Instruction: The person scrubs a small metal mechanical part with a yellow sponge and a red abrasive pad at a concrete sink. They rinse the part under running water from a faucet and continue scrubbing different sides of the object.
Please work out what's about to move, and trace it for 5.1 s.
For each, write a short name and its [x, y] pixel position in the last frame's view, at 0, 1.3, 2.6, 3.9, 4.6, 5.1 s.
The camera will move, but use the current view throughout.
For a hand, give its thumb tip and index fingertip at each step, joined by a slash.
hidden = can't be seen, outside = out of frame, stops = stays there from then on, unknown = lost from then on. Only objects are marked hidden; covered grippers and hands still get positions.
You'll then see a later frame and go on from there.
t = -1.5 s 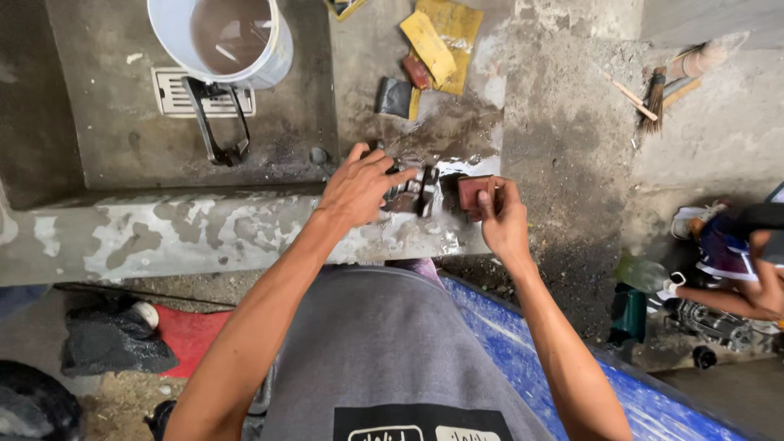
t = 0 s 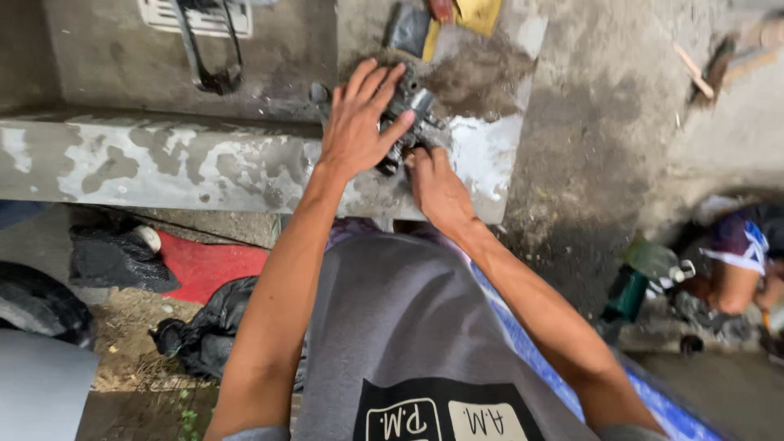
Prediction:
dark metal brake caliper: [402, 119] [386, 107] [377, 91] [374, 75] [371, 72] [371, 42]
red abrasive pad with yellow sponge: [413, 159] [418, 149] [406, 132] [398, 123] [409, 130] [478, 107]
left hand: [412, 115]/[397, 66] [401, 102]/[387, 58] [385, 63]/[380, 31] [386, 47]/[379, 14] [381, 45]/[378, 11] [419, 83]/[361, 4]
right hand: [412, 173]/[414, 149] [418, 161]/[411, 132] [389, 145]/[397, 127] [388, 129]/[367, 99] [421, 138]/[415, 106] outside

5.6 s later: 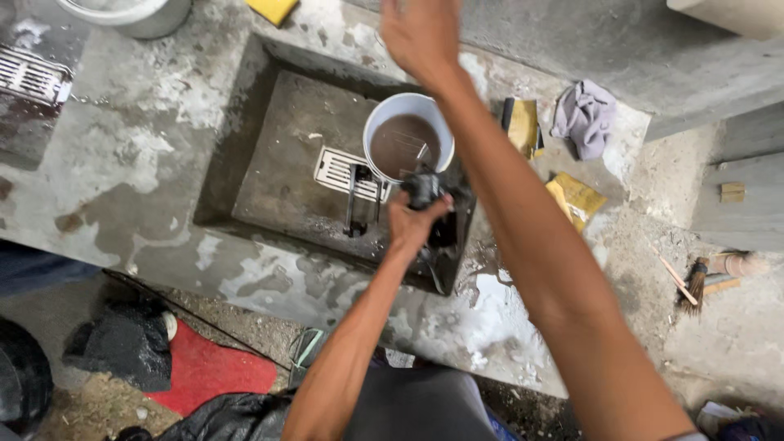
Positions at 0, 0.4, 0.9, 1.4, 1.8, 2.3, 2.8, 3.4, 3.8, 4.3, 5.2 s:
dark metal brake caliper: [426, 201] [409, 99] [417, 97] [411, 81] [394, 80] [411, 75] [428, 86] [391, 65] [380, 73] [404, 92] [415, 116]
left hand: [451, 196]/[434, 188] [409, 45]/[400, 52] [418, 49]/[407, 63] [390, 39]/[379, 66] [362, 65]/[406, 68] [381, 77]/[421, 77] [416, 55]/[408, 74] [372, 41]/[357, 37] [334, 45]/[372, 49] outside outside
right hand: [393, 10]/[404, 2] [380, 6]/outside [449, 69]/[435, 94] [434, 52]/[428, 69] [383, 60]/[409, 41] [405, 14]/[425, 26] [461, 51]/[460, 57] [418, 9]/[398, 45] [379, 33]/[395, 61] [395, 84]/[415, 107] [421, 103]/[426, 123]

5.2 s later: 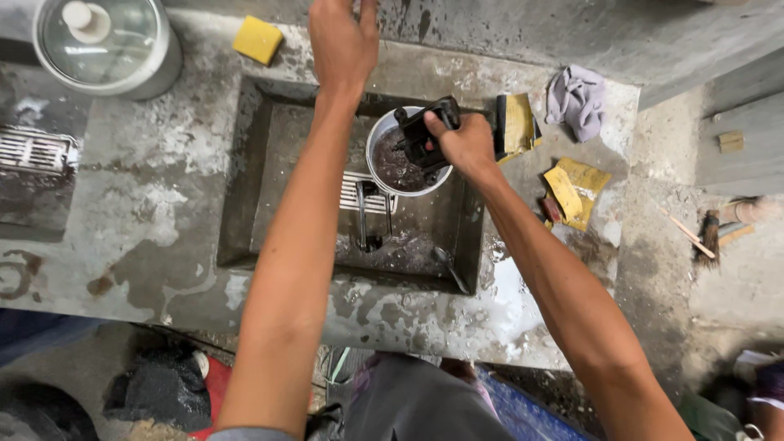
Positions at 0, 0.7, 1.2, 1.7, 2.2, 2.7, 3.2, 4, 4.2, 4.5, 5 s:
dark metal brake caliper: [428, 135] [452, 224] [517, 281] [512, 286] [507, 289] stops
red abrasive pad with yellow sponge: hidden [574, 301] [574, 301] [569, 299] [572, 295] [551, 288] [525, 272] [428, 174] [409, 156] [492, 223] [557, 263]
left hand: [373, 5]/outside [480, 226]/[465, 214] [513, 306]/[534, 298] [519, 321]/[531, 322] [506, 326]/[524, 333] [544, 330]/[555, 305] [534, 270]/[527, 257] [411, 159]/[414, 149] [417, 151]/[417, 132] [498, 219]/[491, 206] [466, 198]/[446, 172]
right hand: [434, 122]/[440, 140] [499, 217]/[470, 218] [532, 273]/[520, 270] [578, 301]/[581, 290] [575, 307]/[591, 295] [563, 285]/[561, 281] [564, 288]/[555, 282] [591, 365]/[586, 364] [577, 337]/[571, 335] [531, 264]/[536, 252] [555, 262]/[557, 261]

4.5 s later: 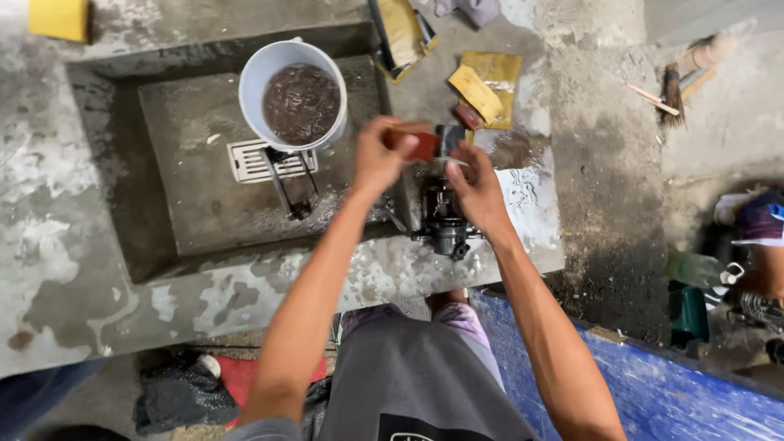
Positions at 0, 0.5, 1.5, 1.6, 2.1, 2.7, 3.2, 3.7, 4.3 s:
red abrasive pad with yellow sponge: [415, 143] [503, 167] [576, 221] [575, 225] [576, 224] [575, 242] [575, 249] [566, 245] [518, 201]
white plastic bucket: [293, 96] [293, 96] [174, 136] [148, 143] [95, 155] [71, 148] [22, 130] [83, 107] [298, 87]
left hand: [413, 136]/[402, 123] [371, 122]/[336, 97] [122, 133]/[108, 136] [83, 140]/[68, 145] [5, 154]/outside outside outside outside [329, 136]/[327, 124]
right hand: [466, 177]/[471, 162] [495, 167]/[498, 165] [576, 216]/[577, 212] [576, 217]/[576, 215] [578, 220]/[578, 220] [576, 235]/[577, 232] [575, 242]/[576, 238] [566, 237]/[567, 234] [524, 201]/[529, 187]

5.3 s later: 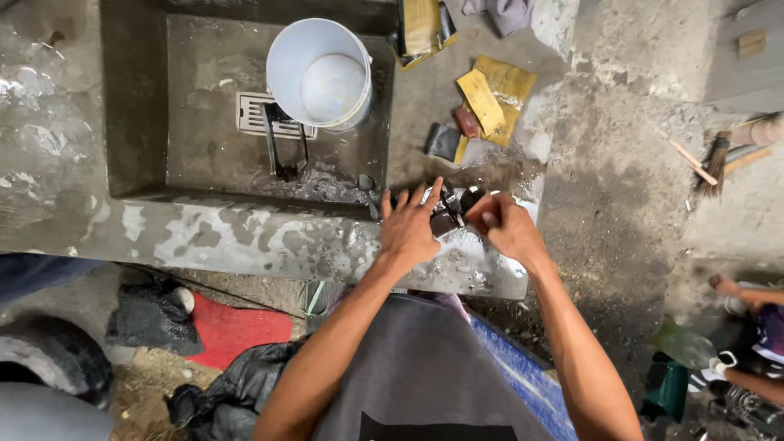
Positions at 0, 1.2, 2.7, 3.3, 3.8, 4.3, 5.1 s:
dark metal brake caliper: [439, 208] [427, 210] [427, 207] [422, 218] [414, 217] [399, 211] [427, 236]
red abrasive pad with yellow sponge: [483, 212] [455, 183] [481, 224] [507, 245] [495, 240] [497, 239] [510, 246]
left hand: [436, 244]/[437, 176] [441, 240]/[428, 178] [445, 238]/[426, 180] [439, 248]/[421, 197] [434, 240]/[418, 210] [416, 210]/[417, 196] [457, 283]/[446, 246]
right hand: [477, 206]/[471, 196] [457, 179]/[463, 171] [484, 228]/[496, 227] [500, 244]/[511, 241] [489, 239]/[501, 238] [484, 232]/[495, 235] [501, 240]/[509, 245]

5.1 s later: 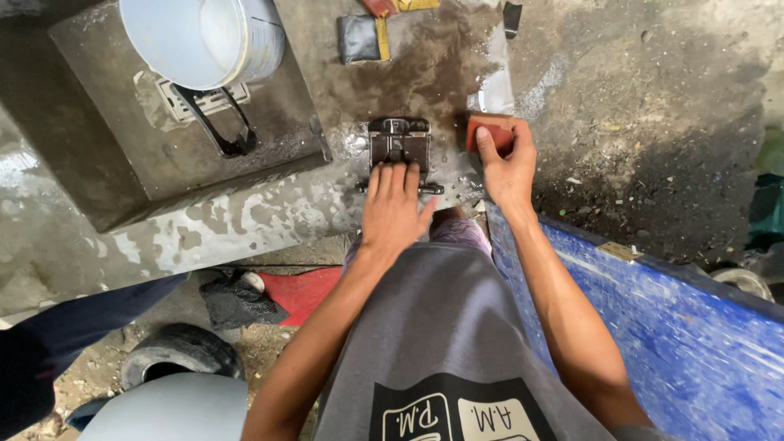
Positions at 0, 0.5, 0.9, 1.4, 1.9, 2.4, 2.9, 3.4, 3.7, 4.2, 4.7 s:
dark metal brake caliper: [399, 157] [383, 163] [342, 156] [321, 153] [319, 139] [321, 143] [325, 144] [321, 142] [325, 141] [328, 139] [309, 133]
red abrasive pad with yellow sponge: [491, 134] [464, 145] [419, 149] [361, 108] [339, 132] [338, 138] [342, 149] [338, 141] [342, 120] [355, 137] [352, 155]
left hand: [437, 200]/[411, 163] [388, 178]/[382, 172] [333, 155]/[331, 150] [340, 188]/[319, 148] [335, 168]/[322, 148] [341, 178]/[324, 150] [344, 170]/[328, 145] [343, 171]/[325, 143] [340, 170]/[326, 151] [345, 171]/[330, 142] [330, 168]/[330, 144]
right hand: [477, 130]/[491, 132] [453, 148]/[466, 142] [409, 133]/[416, 132] [348, 105]/[362, 101] [328, 122]/[350, 94] [332, 113]/[356, 112] [336, 112]/[360, 119] [332, 110]/[353, 111] [330, 106]/[354, 118] [344, 123]/[363, 129] [361, 151]/[360, 134]

